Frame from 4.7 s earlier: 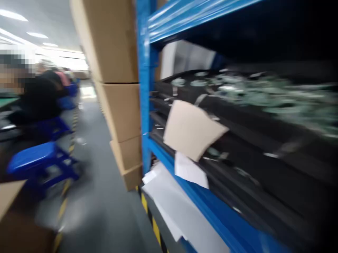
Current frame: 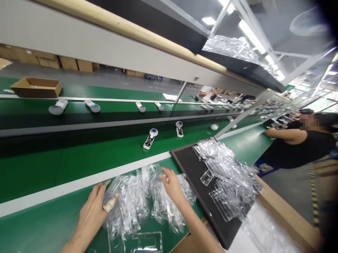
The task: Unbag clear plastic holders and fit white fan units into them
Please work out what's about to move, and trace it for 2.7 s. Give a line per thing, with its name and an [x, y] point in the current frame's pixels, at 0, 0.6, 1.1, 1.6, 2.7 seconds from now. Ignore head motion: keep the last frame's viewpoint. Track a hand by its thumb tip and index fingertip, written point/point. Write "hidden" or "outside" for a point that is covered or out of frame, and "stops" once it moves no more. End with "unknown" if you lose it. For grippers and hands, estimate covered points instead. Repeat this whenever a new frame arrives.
bunch of bagged clear plastic holders: [132, 202] [129, 202] [124, 205] [123, 208] [119, 222]
left hand: [117, 194]/[112, 182] [116, 186]/[120, 189] [99, 193]/[103, 190] [85, 219]/[108, 192] [79, 233]/[95, 229]
right hand: [160, 177]/[158, 170] [156, 171]/[154, 175] [148, 173]/[144, 167] [167, 181]/[151, 183] [157, 195]/[142, 205]

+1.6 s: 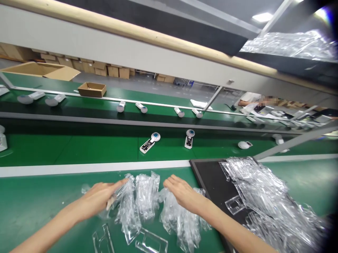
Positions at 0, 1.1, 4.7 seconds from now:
bunch of bagged clear plastic holders: [135, 200] [132, 205] [149, 195]
white fan unit: [150, 142] [150, 142] [78, 145]
left hand: [105, 196]/[125, 181] [101, 200]/[111, 203] [93, 139]/[92, 132]
right hand: [181, 189]/[164, 186] [167, 196]/[152, 200] [72, 194]/[72, 183]

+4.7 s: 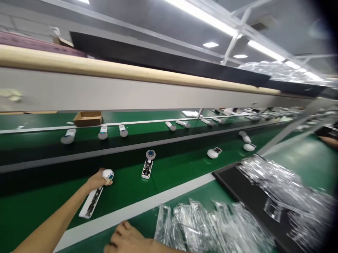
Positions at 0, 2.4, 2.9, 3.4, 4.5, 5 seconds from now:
white fan unit: [97, 193] [47, 208] outside stops
white fan unit: [148, 164] [148, 164] [148, 164] [148, 164] [56, 183] [65, 198]
left hand: [113, 180]/[108, 171] [56, 201]/[51, 205] [94, 205]/[110, 201] outside/[92, 236] [70, 183]/[56, 177] unknown

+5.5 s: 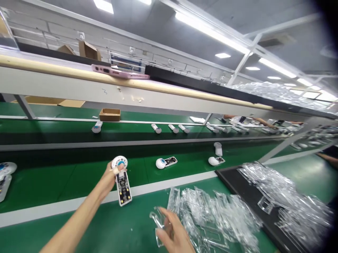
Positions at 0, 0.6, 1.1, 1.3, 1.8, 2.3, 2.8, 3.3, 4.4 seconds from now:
white fan unit: [122, 181] [170, 195] [147, 217] [131, 238] [115, 199] [103, 172] [103, 172] [103, 172] hidden
white fan unit: [166, 162] [166, 162] [166, 162] [166, 162] [166, 162] [145, 164] [157, 193] [157, 205] [126, 165]
white fan unit: [216, 161] [216, 161] [216, 161] [216, 161] [216, 161] [216, 161] [216, 161] [216, 161] [190, 167]
clear plastic holder: hidden [181, 207] [161, 223] [149, 234] [124, 203] [103, 179] [103, 179] [103, 179] hidden
clear plastic holder: [170, 232] [170, 232] [170, 232] [170, 232] [163, 247] [160, 225] [156, 204] [162, 215] [129, 171]
clear plastic holder: outside outside outside outside outside outside outside outside [229, 242]
left hand: [124, 163]/[120, 160] [158, 183]/[148, 179] [148, 207]/[141, 201] [141, 225]/[133, 214] unknown

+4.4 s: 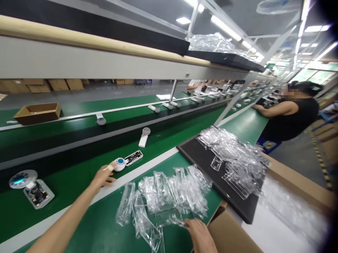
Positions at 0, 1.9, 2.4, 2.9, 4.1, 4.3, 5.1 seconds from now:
white fan unit: [128, 161] [75, 181] [4, 207] stops
white fan unit: [144, 136] [144, 136] [114, 147] [105, 167] outside outside [64, 233]
clear plastic holder: [177, 221] [87, 191] [13, 210] stops
clear plastic holder: hidden hidden hidden hidden [142, 187] [138, 180] [89, 233]
left hand: [115, 164]/[109, 166] [84, 184]/[80, 182] [122, 143]/[113, 138] [105, 151]/[109, 148] outside/[9, 237] outside/[26, 225] outside/[34, 210]
right hand: [190, 227]/[180, 223] [153, 239]/[155, 232] unknown

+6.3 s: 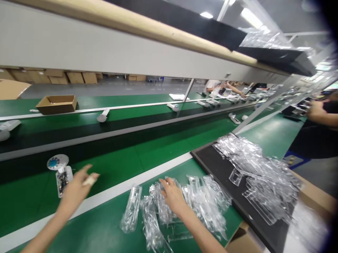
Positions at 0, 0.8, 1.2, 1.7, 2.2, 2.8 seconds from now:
clear plastic bag: hidden [134, 230] outside outside [123, 244] outside
bagged clear plastic holder: [131, 209] [131, 209] [131, 209] [131, 209] [130, 222] [117, 242]
left hand: [96, 171]/[91, 165] [107, 229]/[105, 238] outside outside [132, 209]/[137, 210] [130, 220]/[129, 206]
right hand: [165, 191]/[160, 181] [142, 219]/[140, 226] outside [145, 199]/[136, 193] [142, 204]/[137, 207] [152, 198]/[154, 198]

